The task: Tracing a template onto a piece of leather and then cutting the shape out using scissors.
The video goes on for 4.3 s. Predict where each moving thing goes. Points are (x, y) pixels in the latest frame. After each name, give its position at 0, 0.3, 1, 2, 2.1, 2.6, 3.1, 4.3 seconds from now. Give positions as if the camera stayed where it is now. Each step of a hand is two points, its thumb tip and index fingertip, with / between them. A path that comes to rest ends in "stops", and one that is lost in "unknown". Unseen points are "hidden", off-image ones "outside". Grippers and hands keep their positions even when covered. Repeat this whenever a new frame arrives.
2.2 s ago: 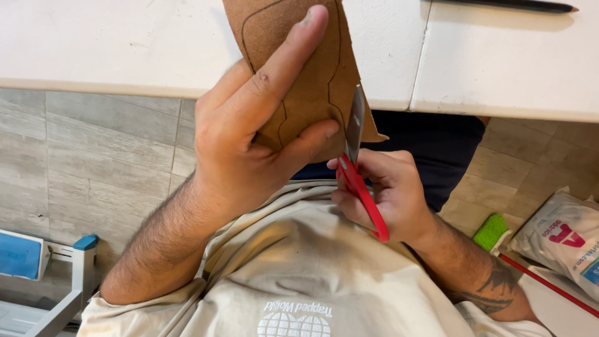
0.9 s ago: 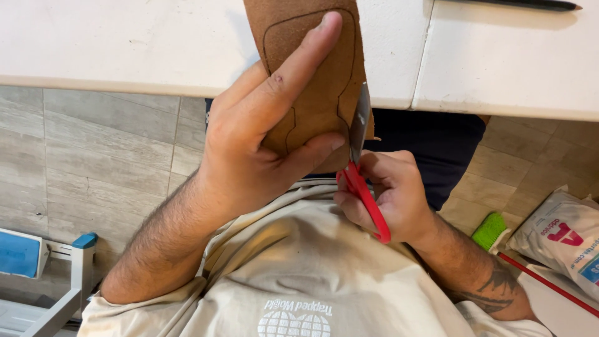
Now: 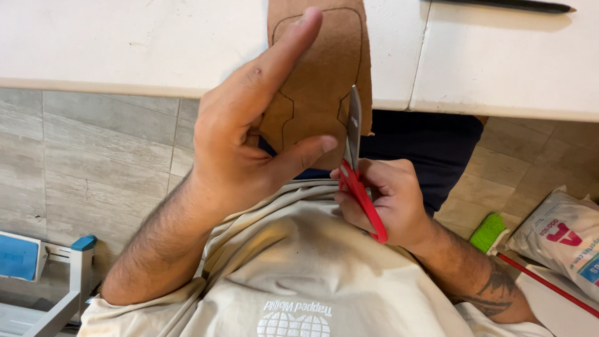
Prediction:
brown leather piece: (320, 84) (325, 87) (336, 86) (345, 90) (343, 91) (345, 96) (342, 97) (338, 97)
left hand: (334, 146)/(306, 35) (331, 133)/(307, 56) (335, 146)/(332, 52) (321, 156)/(346, 63) (320, 158)/(345, 63) (321, 165)/(349, 66) (320, 166)/(346, 63) (333, 164)/(331, 47)
right hand: (342, 198)/(343, 185) (342, 197)/(342, 181) (345, 198)/(350, 187) (352, 201)/(348, 182) (353, 202)/(349, 182) (354, 206)/(347, 189) (351, 206)/(344, 173) (354, 202)/(347, 178)

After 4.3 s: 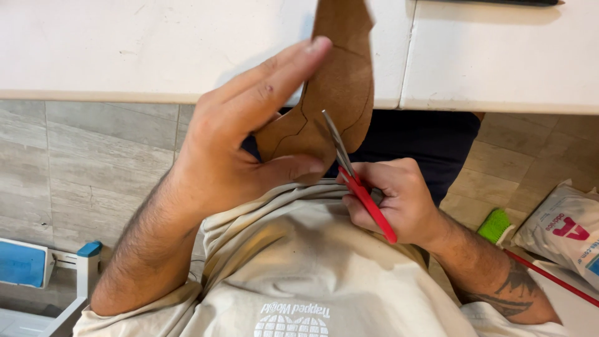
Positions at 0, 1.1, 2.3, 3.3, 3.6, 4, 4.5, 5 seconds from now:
brown leather piece: (329, 98) (331, 105) (337, 105) (324, 102) (323, 97) (319, 97) (324, 101) (319, 105)
red-handled scissors: (349, 174) (354, 170) (357, 178) (365, 165) (364, 163) (359, 162) (362, 160) (359, 164)
left hand: (328, 166)/(319, 50) (325, 143)/(327, 54) (324, 149)/(324, 74) (325, 142)/(288, 81) (323, 139)/(282, 77) (320, 137)/(279, 73) (327, 144)/(294, 75) (322, 146)/(262, 61)
right hand: (352, 203)/(344, 179) (353, 199)/(348, 185) (359, 213)/(352, 192) (347, 210)/(351, 204) (348, 208)/(349, 202) (347, 206)/(346, 202) (345, 206)/(349, 193) (346, 203)/(353, 197)

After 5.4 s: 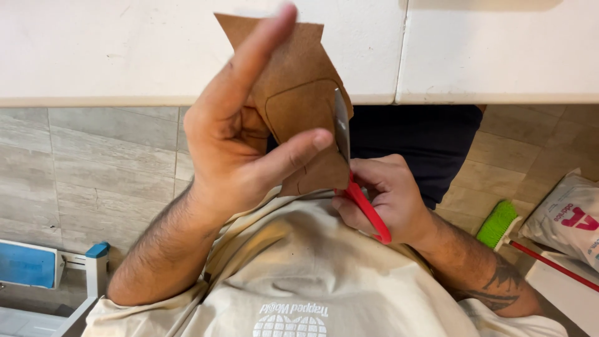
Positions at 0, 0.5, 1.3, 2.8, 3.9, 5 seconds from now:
brown leather piece: (301, 103) (301, 103) (298, 114) (295, 114) (289, 99) (296, 109)
red-handled scissors: (350, 170) (354, 161) (357, 149) (355, 153) (349, 163) (349, 161)
left hand: (329, 138)/(282, 31) (325, 128)/(296, 53) (327, 132)/(267, 69) (328, 137)/(282, 65) (301, 127)/(226, 41) (318, 119)/(311, 122)
right hand: (339, 204)/(338, 192) (344, 205)/(350, 194) (341, 205)/(343, 201) (348, 198)/(343, 175) (344, 195)/(344, 188) (333, 208)/(337, 187)

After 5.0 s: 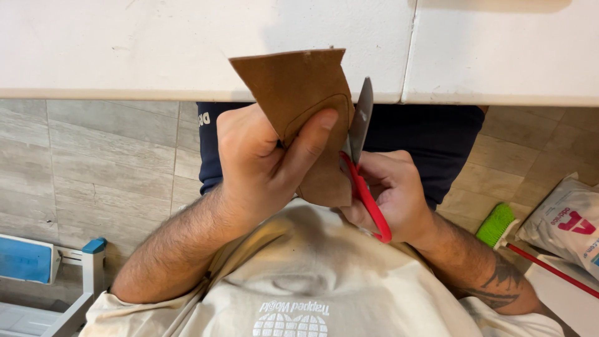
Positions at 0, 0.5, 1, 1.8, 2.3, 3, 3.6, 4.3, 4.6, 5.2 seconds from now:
brown leather piece: (304, 108) (308, 110) (309, 112) (314, 127) (313, 134) (312, 141) (307, 144) (322, 109) (318, 122) (324, 131)
red-handled scissors: (354, 161) (355, 157) (354, 160) (355, 165) (355, 167) (360, 171) (361, 173) (352, 169) stops
left hand: (326, 118)/(318, 121) (328, 118)/(322, 117) (328, 119)/(323, 115) (333, 135)/(328, 133) (334, 138)/(324, 140) (328, 151)/(323, 154) (321, 154)/(298, 166) (312, 124)/(301, 137) (314, 124)/(302, 139) (314, 141)/(300, 143)
right hand: (337, 207)/(341, 186) (342, 195)/(340, 179) (337, 196)/(342, 183) (343, 199)/(345, 188) (340, 191)/(344, 187) (348, 203)/(355, 192) (359, 200)/(350, 172) (344, 201)/(337, 188) (341, 207)/(337, 190) (348, 204)/(346, 180)

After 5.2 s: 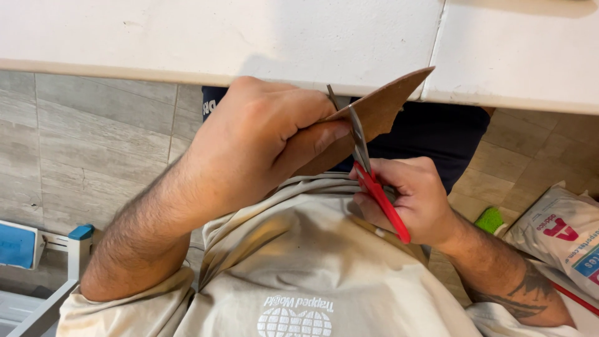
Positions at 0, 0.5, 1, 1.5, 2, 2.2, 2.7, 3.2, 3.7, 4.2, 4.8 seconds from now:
brown leather piece: (348, 126) (345, 127) (345, 134) (348, 133) (348, 145) (347, 146) (346, 145) (336, 147) (320, 104) (283, 91) (282, 93)
red-handled scissors: (366, 170) (365, 176) (362, 169) (362, 168) (364, 170) (365, 168) (365, 165) (374, 155) (363, 144) stops
left hand: (337, 136)/(323, 138) (333, 132)/(306, 138) (330, 131)/(310, 139) (331, 127)/(305, 139) (337, 139)/(312, 149) (338, 140)/(314, 148) (337, 137)/(311, 145) (316, 165)/(315, 148) (353, 236)/(341, 134) (350, 102)/(343, 102) (358, 108)/(349, 118)
right hand: (357, 203)/(356, 178) (359, 205)/(355, 187) (357, 206)/(347, 181) (356, 199)/(351, 181) (354, 203)/(359, 193) (358, 200)/(360, 190) (355, 196)/(362, 193) (354, 197)/(358, 191) (333, 180)/(346, 182) (341, 195)/(341, 183) (345, 180)/(349, 172)

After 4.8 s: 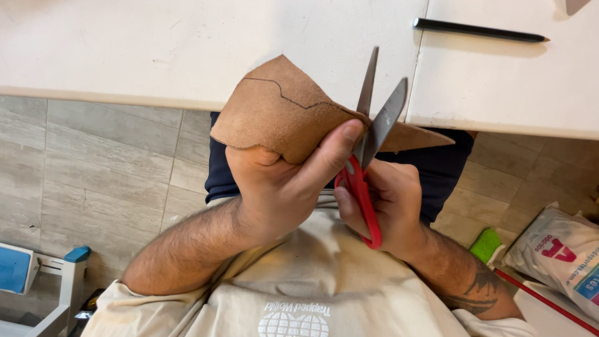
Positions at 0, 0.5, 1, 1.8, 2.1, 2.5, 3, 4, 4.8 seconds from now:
brown leather piece: (285, 114) (283, 108) (287, 108) (305, 97) (301, 77) (303, 70) (302, 74) (317, 81) (324, 86)
red-handled scissors: (358, 161) (359, 168) (361, 164) (357, 171) (351, 170) (354, 170) (352, 168) (357, 164) (354, 173)
left hand: (349, 126)/(342, 134) (347, 130)/(339, 129) (347, 133)/(342, 131) (322, 126)/(281, 127) (324, 125)/(229, 52) (342, 126)/(321, 68) (344, 131)/(306, 62) (349, 139)/(328, 68) (346, 133)/(328, 66)
right hand: (341, 192)/(344, 184) (342, 204)/(339, 181) (345, 194)/(343, 177) (345, 204)/(344, 186) (340, 204)/(338, 190) (343, 208)/(338, 187) (346, 207)/(338, 182) (348, 198)/(345, 175) (347, 203)/(344, 188)

